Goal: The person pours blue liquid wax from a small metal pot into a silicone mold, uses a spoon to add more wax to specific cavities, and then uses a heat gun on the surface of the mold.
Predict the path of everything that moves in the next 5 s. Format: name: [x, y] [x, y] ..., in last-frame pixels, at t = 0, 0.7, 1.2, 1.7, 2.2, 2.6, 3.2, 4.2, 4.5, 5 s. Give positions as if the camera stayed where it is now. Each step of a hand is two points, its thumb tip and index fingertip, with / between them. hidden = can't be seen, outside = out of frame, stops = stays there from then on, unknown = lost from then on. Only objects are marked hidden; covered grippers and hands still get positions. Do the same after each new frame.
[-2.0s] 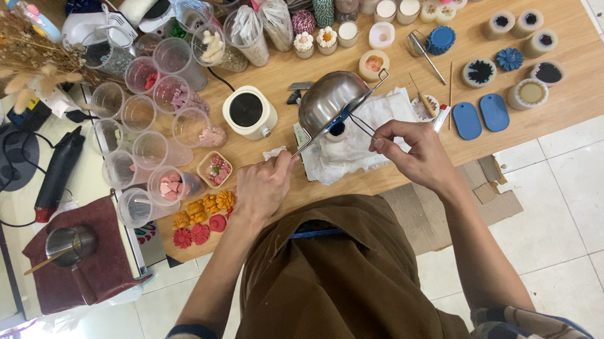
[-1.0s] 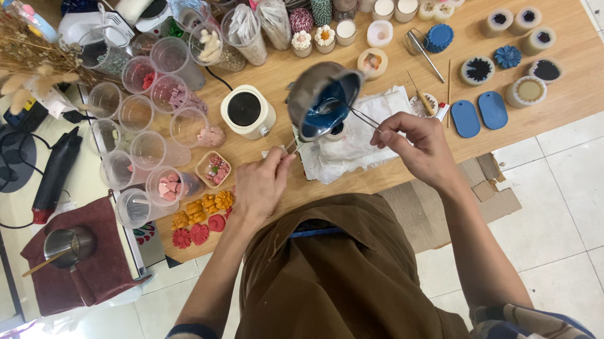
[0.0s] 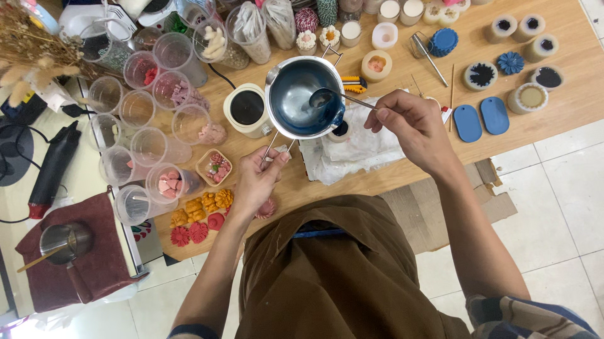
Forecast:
small steel melting pot with wire handle: [305, 97] [304, 103] [297, 103] [280, 103] [278, 105] [275, 104] [277, 106] [283, 104] [285, 101] [295, 85]
metal spoon with wire handle: [344, 97] [327, 91] [323, 91] [303, 100] stops
small cylindrical translucent silicone mold: [339, 132] [339, 132] [339, 132] [337, 132] [338, 132] [339, 131] [340, 131] [365, 120] [392, 105] [443, 73]
left hand: [286, 153]/[284, 163] [285, 157]/[284, 166] [279, 160]/[279, 166] [266, 161]/[266, 169] [264, 163]/[266, 170] [262, 162]/[264, 168] [265, 161]/[267, 170] [270, 159]/[269, 169] [272, 156]/[269, 165] [279, 142]/[279, 152]
right hand: [381, 112]/[375, 119] [352, 77]/[350, 89] [344, 75]/[337, 67] [341, 155]/[342, 112] [337, 149]/[338, 117] [339, 149]/[339, 120] [338, 149]/[338, 120] [360, 137]/[364, 107] [382, 122]/[391, 91] [428, 91]/[445, 60]

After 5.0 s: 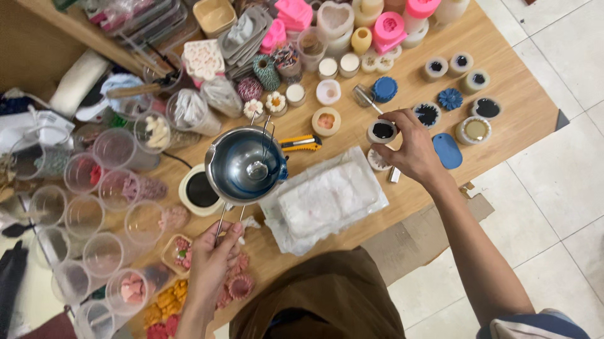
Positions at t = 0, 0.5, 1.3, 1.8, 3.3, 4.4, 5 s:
small steel melting pot with wire handle: [244, 165] [266, 120] [268, 114] [269, 114] [177, 218] [195, 197] [198, 192]
small cylindrical translucent silicone mold: [383, 131] [417, 88] [410, 84] [405, 87] stops
left hand: [237, 227]/[240, 236] [251, 183]/[252, 191] [252, 173]/[251, 182] [254, 175]/[254, 183] [181, 275]/[188, 273] [206, 237]/[211, 246] [196, 242]/[202, 252]
right hand: [374, 148]/[382, 119] [405, 100]/[418, 76] [404, 93]/[413, 74] [409, 103]/[425, 79] [315, 207]/[320, 203] [320, 209]/[320, 204] [324, 209]/[323, 203]

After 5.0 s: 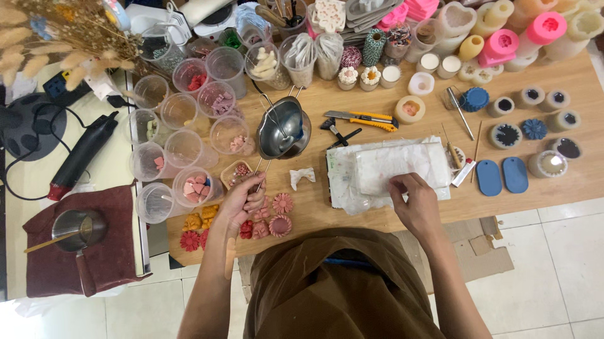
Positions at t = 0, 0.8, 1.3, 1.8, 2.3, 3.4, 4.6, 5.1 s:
small steel melting pot with wire handle: [283, 129] [282, 124] [280, 116] stops
metal spoon with wire handle: [278, 121] [278, 121] [278, 121] [278, 121] [278, 121] [278, 121] [278, 121] [303, 111]
left hand: [261, 175]/[262, 185] [274, 161]/[272, 173] [256, 173]/[247, 166] [216, 183]/[216, 182] [223, 127]/[214, 116] [214, 179]/[207, 173] [257, 178]/[250, 169] [265, 178]/[249, 158]
right hand: [391, 187]/[392, 182] [393, 189]/[393, 184] [392, 187]/[394, 182] [363, 163]/[363, 157] [343, 147]/[342, 139] [340, 157]/[340, 152] [339, 140]/[338, 135] [277, 92]/[277, 84]

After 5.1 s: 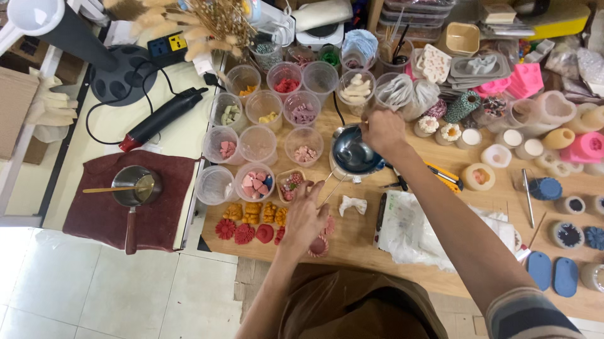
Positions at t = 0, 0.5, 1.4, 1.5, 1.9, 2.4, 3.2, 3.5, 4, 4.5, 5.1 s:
metal spoon with wire handle: [358, 141] [361, 147] [405, 147] [404, 147] [403, 147] stops
left hand: [327, 205]/[319, 181] [334, 205]/[328, 180] [335, 209]/[331, 184] stops
right hand: [364, 127]/[366, 119] [357, 134]/[360, 131] [411, 124]/[415, 130] [409, 124]/[415, 129] [406, 124]/[412, 129] [403, 124]/[409, 129] [402, 119]/[409, 124] [400, 123]/[408, 128] stops

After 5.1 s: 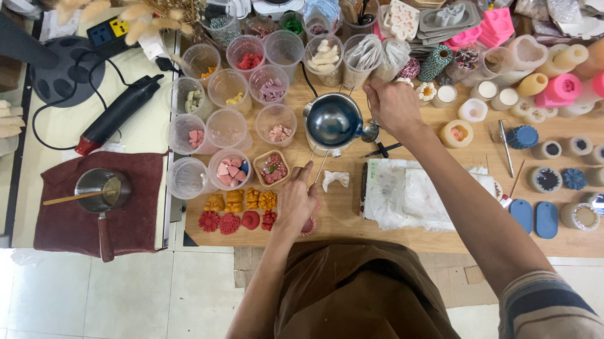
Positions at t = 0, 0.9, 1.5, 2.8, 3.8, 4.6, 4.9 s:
metal spoon with wire handle: [370, 114] [334, 109] [341, 113] [335, 121] stops
crumpled white tissue: [336, 179] [336, 179] [336, 179] [371, 117] [355, 136] [342, 150] [333, 171]
left hand: [313, 188]/[308, 161] [312, 188]/[307, 162] [308, 180]/[301, 158] [315, 165]/[291, 151] [314, 164]/[304, 146] stops
right hand: [364, 87]/[373, 90] [339, 96]/[343, 99] [354, 104]/[354, 93] [375, 115]/[377, 107] [356, 140]/[358, 130] [344, 156]/[345, 146] [341, 173]/[337, 162]

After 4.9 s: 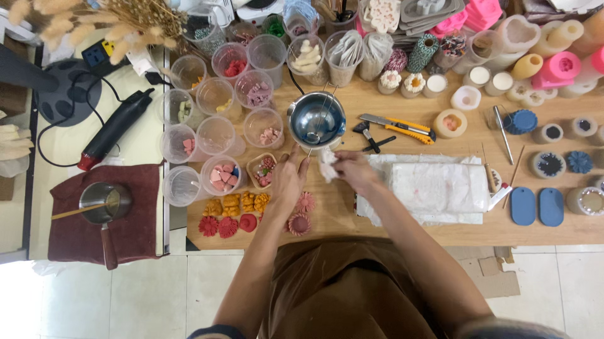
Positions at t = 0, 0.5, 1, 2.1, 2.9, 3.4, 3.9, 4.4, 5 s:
metal spoon with wire handle: [321, 118] [321, 118] [321, 118] [321, 118] [321, 118] [326, 107] [330, 110] [332, 108] [334, 108]
crumpled white tissue: [327, 165] [350, 143] [349, 144] [344, 168] [318, 164] stops
left hand: [307, 158]/[295, 141] [299, 170]/[280, 150] [292, 180]/[280, 166] [336, 183]/[330, 158] [322, 175]/[323, 160] [296, 172]/[289, 150] [296, 175]/[290, 148] [314, 180]/[299, 157] [314, 168]/[305, 146]
right hand: [335, 166]/[331, 155] [351, 138]/[350, 135] [352, 146]/[346, 141] [350, 172]/[343, 161] [363, 105]/[361, 97] [336, 98]/[340, 94] [330, 104]/[335, 104] [336, 102]/[342, 101] [344, 106]/[356, 106]

